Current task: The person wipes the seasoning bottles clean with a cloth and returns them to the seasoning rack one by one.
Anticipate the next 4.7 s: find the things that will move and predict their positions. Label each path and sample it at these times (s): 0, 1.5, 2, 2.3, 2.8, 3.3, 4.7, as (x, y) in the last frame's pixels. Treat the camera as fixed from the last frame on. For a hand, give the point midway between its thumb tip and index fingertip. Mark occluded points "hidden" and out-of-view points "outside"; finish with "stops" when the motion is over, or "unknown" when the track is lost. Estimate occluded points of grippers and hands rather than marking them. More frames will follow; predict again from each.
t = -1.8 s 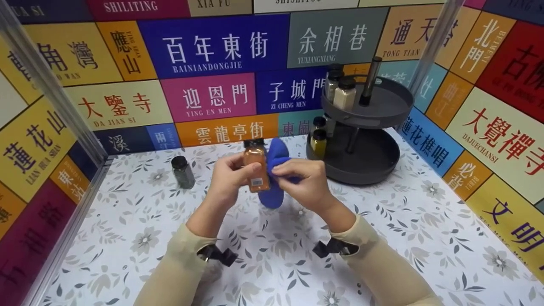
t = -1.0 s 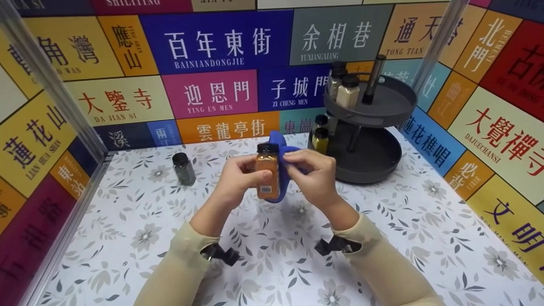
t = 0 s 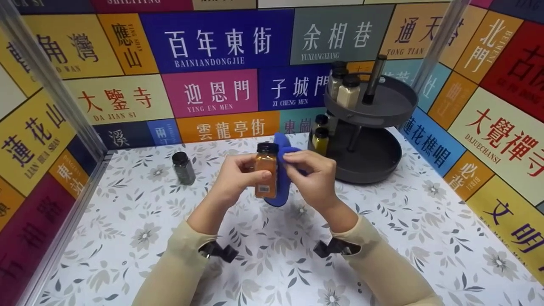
orange spice bottle: (266, 171) (268, 172) (249, 156) (261, 163) (250, 156) (269, 169) (258, 185)
blue cloth: (281, 170) (284, 175) (265, 183) (280, 177) (267, 184) (286, 170) (300, 166)
left hand: (278, 162) (280, 163) (260, 146) (272, 154) (261, 148) (279, 159) (264, 181)
right hand: (290, 157) (290, 154) (276, 173) (283, 165) (279, 171) (288, 158) (319, 135)

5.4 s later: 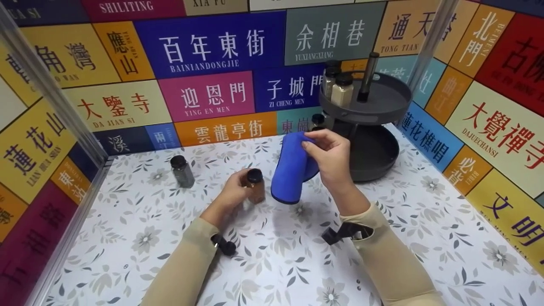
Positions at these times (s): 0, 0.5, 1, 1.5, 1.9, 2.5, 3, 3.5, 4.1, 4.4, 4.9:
orange spice bottle: (256, 186) (258, 186) (257, 168) (255, 164) (260, 168) (251, 161) (263, 172) (256, 165) (269, 172) (254, 162) (266, 172)
blue cloth: (292, 167) (290, 169) (286, 168) (275, 157) (278, 176) (268, 177) (279, 166) (275, 177) (280, 178) stops
left hand: (261, 179) (262, 181) (263, 161) (262, 153) (268, 158) (257, 150) (271, 162) (266, 152) (277, 158) (263, 149) (273, 160)
right hand: (308, 135) (305, 138) (300, 141) (274, 168) (282, 160) (276, 169) (282, 159) (281, 170) (291, 154) (282, 167) (287, 159)

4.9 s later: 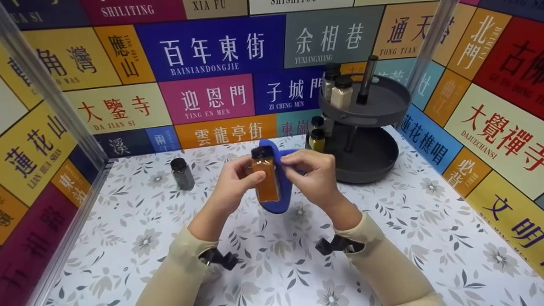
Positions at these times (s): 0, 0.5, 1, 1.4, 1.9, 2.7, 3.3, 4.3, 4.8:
orange spice bottle: (266, 174) (248, 159) (265, 172) (249, 159) (262, 170) (250, 156) stops
blue cloth: (280, 178) (275, 187) (280, 177) (273, 190) (278, 174) (269, 195) (271, 193) (267, 197) (275, 192)
left hand: (273, 162) (254, 145) (271, 161) (255, 146) (269, 157) (254, 148) (256, 152) stops
right hand: (287, 161) (279, 174) (285, 164) (280, 174) (284, 164) (284, 158) (287, 156) (285, 157) (289, 154)

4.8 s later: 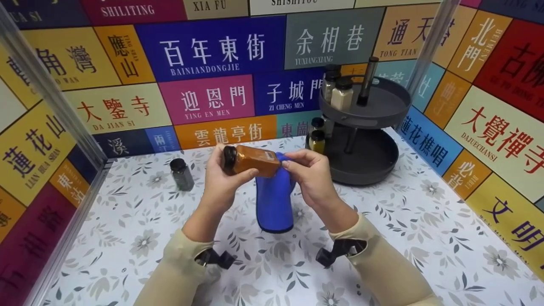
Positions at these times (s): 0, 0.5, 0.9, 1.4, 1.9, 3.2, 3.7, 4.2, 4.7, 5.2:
orange spice bottle: (252, 160) (257, 163) (255, 162) (247, 158) (247, 158) (252, 161) (254, 163) (249, 160) (251, 161) (240, 157)
blue cloth: (275, 193) (277, 187) (278, 187) (277, 197) (271, 187) (273, 180) (282, 183) (273, 186) (277, 190) (279, 211)
left hand: (255, 156) (259, 160) (257, 157) (250, 151) (249, 150) (255, 156) (256, 159) (251, 150) (254, 154) (243, 151)
right hand: (289, 156) (291, 153) (291, 153) (286, 160) (280, 161) (287, 156) (295, 152) (286, 160) (285, 162) (291, 172)

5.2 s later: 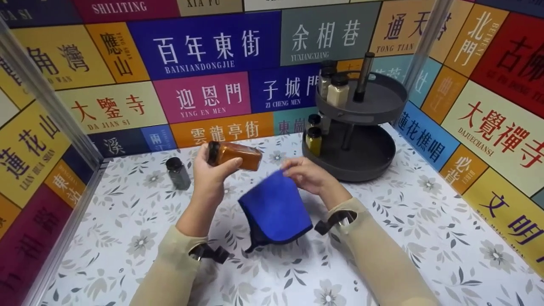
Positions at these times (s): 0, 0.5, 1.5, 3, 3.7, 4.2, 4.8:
orange spice bottle: (235, 156) (250, 161) (301, 147) (325, 146) stops
blue cloth: (275, 209) (295, 205) stops
left hand: (238, 149) (254, 157) (306, 144) (329, 145) (271, 150) (234, 167) (180, 160)
right hand: (288, 170) (317, 155) (340, 166) (338, 166) (336, 166) (335, 157) (301, 175)

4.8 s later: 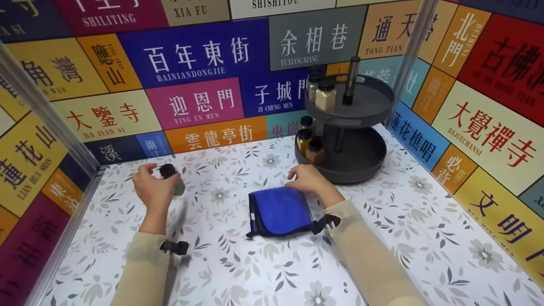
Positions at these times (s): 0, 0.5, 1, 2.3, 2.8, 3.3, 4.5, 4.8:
blue cloth: (280, 211) (280, 211) (277, 211) (259, 176) (249, 174) (247, 169) (251, 188) (244, 190)
dark green herb bottle: (172, 178) (172, 179) (172, 180) (210, 170) (238, 183) (234, 183) (237, 185) (239, 184)
left hand: (173, 166) (172, 174) (178, 176) (217, 169) (245, 179) stops
right hand: (293, 178) (295, 180) (297, 184) (282, 155) (268, 161) (261, 172) stops

